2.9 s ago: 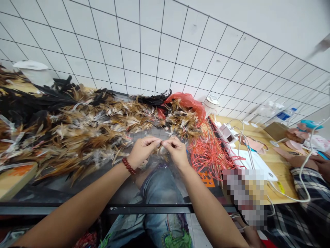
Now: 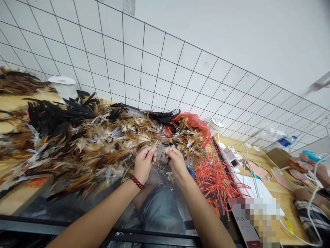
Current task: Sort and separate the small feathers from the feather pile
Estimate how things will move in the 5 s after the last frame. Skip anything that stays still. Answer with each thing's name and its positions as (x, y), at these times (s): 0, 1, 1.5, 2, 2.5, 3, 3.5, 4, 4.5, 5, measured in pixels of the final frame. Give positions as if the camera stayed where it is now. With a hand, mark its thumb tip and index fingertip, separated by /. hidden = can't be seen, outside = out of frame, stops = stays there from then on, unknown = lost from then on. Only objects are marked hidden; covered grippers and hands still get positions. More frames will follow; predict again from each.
small bunch of brown feathers: (154, 152) (160, 158) (162, 161) (154, 150) (161, 157) (141, 141) (156, 152) (159, 157) (159, 158) (150, 148)
left hand: (157, 150)/(158, 152) (162, 154)/(161, 159) (165, 158)/(165, 163) (156, 149)/(157, 149) (164, 155)/(163, 158) (144, 138)/(144, 141) (160, 149)/(158, 152) (164, 153)/(161, 161) (165, 154)/(164, 161) (153, 145)/(153, 148)
right hand: (166, 151)/(166, 153) (166, 157)/(164, 156) (166, 158)/(165, 153) (175, 153)/(173, 155) (164, 151)/(162, 153) (151, 148)/(149, 148) (157, 151)/(158, 153) (162, 151)/(160, 152) (162, 151)/(161, 153) (159, 145)/(158, 141)

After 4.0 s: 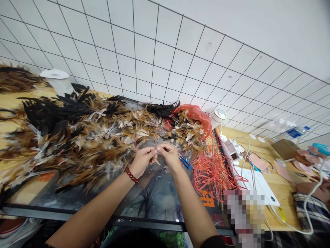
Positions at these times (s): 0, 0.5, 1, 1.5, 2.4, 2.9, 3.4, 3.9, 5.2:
small bunch of brown feathers: (155, 154) (155, 154) (146, 145) (142, 144) (143, 144) (142, 143) (157, 152) (153, 148) (153, 150)
left hand: (159, 150)/(157, 157) (161, 151)/(160, 157) (148, 143)/(149, 145) (145, 141)/(146, 144) (146, 142)/(147, 144) (144, 141)/(146, 144) (159, 151)/(161, 154) (154, 147)/(152, 147) (156, 148)/(157, 150)
right hand: (157, 148)/(156, 148) (158, 148)/(158, 149) (157, 141)/(155, 136) (171, 134)/(169, 130) (181, 141)/(179, 137) (168, 146)/(167, 146) (167, 145)/(163, 145) (170, 148)/(163, 148) (164, 150)/(163, 147)

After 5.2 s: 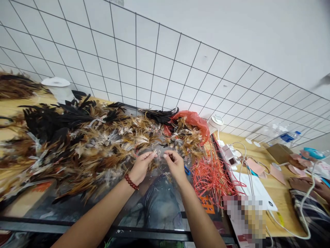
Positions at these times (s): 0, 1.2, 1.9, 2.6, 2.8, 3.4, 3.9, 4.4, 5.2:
small bunch of brown feathers: (154, 156) (158, 159) (160, 164) (158, 166) (158, 167) (160, 165) (165, 163) (159, 163) (159, 160)
left hand: (157, 154)/(157, 156) (161, 157)/(161, 163) (164, 161)/(163, 168) (163, 160)/(164, 166) (165, 162)/(163, 168) (164, 162)/(162, 170) (169, 160)/(172, 161) (163, 159)/(162, 163) (161, 157)/(160, 163)
right hand: (164, 156)/(164, 153) (167, 157)/(164, 149) (163, 162)/(161, 161) (166, 158)/(163, 152) (165, 160)/(160, 155) (173, 154)/(171, 156) (170, 155)/(168, 157) (171, 154)/(168, 153) (192, 165)/(188, 165)

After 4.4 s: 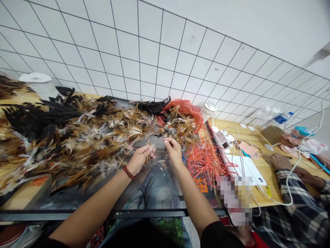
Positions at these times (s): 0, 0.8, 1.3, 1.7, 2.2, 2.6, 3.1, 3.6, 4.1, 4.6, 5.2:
small bunch of brown feathers: (151, 152) (151, 148) (152, 150) (153, 151) (155, 153) (156, 153) (152, 156) (148, 149) (148, 148) (147, 147) (142, 146)
left hand: (154, 148)/(154, 152) (152, 146)/(152, 152) (154, 148)/(154, 153) (157, 150)/(156, 156) (159, 152)/(158, 158) (158, 152)/(161, 148) (157, 150)/(157, 156) (151, 145)/(150, 148) (150, 144)/(149, 148) (149, 144)/(149, 147) (145, 141)/(144, 145)
right hand: (163, 142)/(160, 142) (185, 152)/(181, 152) (179, 152)/(176, 152) (155, 149)/(154, 146) (158, 151)/(155, 148) (160, 148)/(158, 150) (165, 146)/(162, 146) (192, 153)/(190, 152) (193, 150)/(193, 151) (201, 143)/(201, 144) (182, 148)/(179, 147)

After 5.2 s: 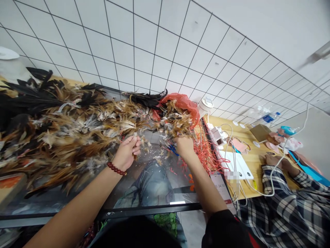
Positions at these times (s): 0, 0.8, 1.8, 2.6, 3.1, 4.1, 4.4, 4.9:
small bunch of brown feathers: (137, 141) (147, 142) (132, 143) (131, 143) (132, 143) (146, 144) (148, 147) (139, 143)
thin red tie string: hidden hidden hidden hidden hidden (184, 143) (156, 143) (148, 140)
left hand: (141, 136)/(140, 140) (148, 142)/(150, 142) (134, 133)/(134, 138) (134, 134)/(134, 138) (135, 134)/(135, 138) (147, 141)/(147, 144) (151, 144)/(151, 149) (143, 139)/(145, 143)
right hand: (178, 143)/(175, 143) (162, 145)/(162, 146) (198, 162)/(192, 163) (187, 131)/(186, 124) (195, 152)/(192, 152) (187, 140)/(188, 141) (155, 142)/(157, 141) (151, 137)/(149, 139)

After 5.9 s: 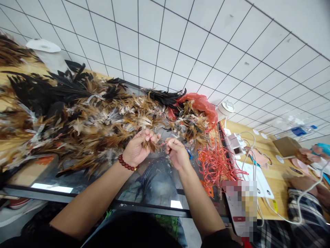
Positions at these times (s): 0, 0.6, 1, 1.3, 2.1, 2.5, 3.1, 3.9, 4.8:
small bunch of brown feathers: (150, 144) (160, 143) (166, 148) (160, 148) (163, 149) (165, 149) (155, 147) stops
thin red tie string: (162, 144) (182, 143) (173, 146) (167, 143) (172, 144) (171, 148) (165, 146) stops
left hand: (152, 132)/(147, 136) (164, 140)/(162, 146) (171, 149)/(168, 155) (163, 141)/(161, 146) (170, 146)/(166, 152) (167, 147)/(167, 154) (156, 134)/(154, 137) (159, 136)/(157, 140) (158, 136)/(158, 139)
right hand: (169, 142)/(171, 144) (202, 134)/(203, 139) (180, 142)/(180, 145) (174, 145)/(173, 149) (182, 140)/(182, 145) (178, 142)/(180, 147) (172, 148)/(171, 152) (179, 142)/(179, 146) (169, 147)/(169, 150)

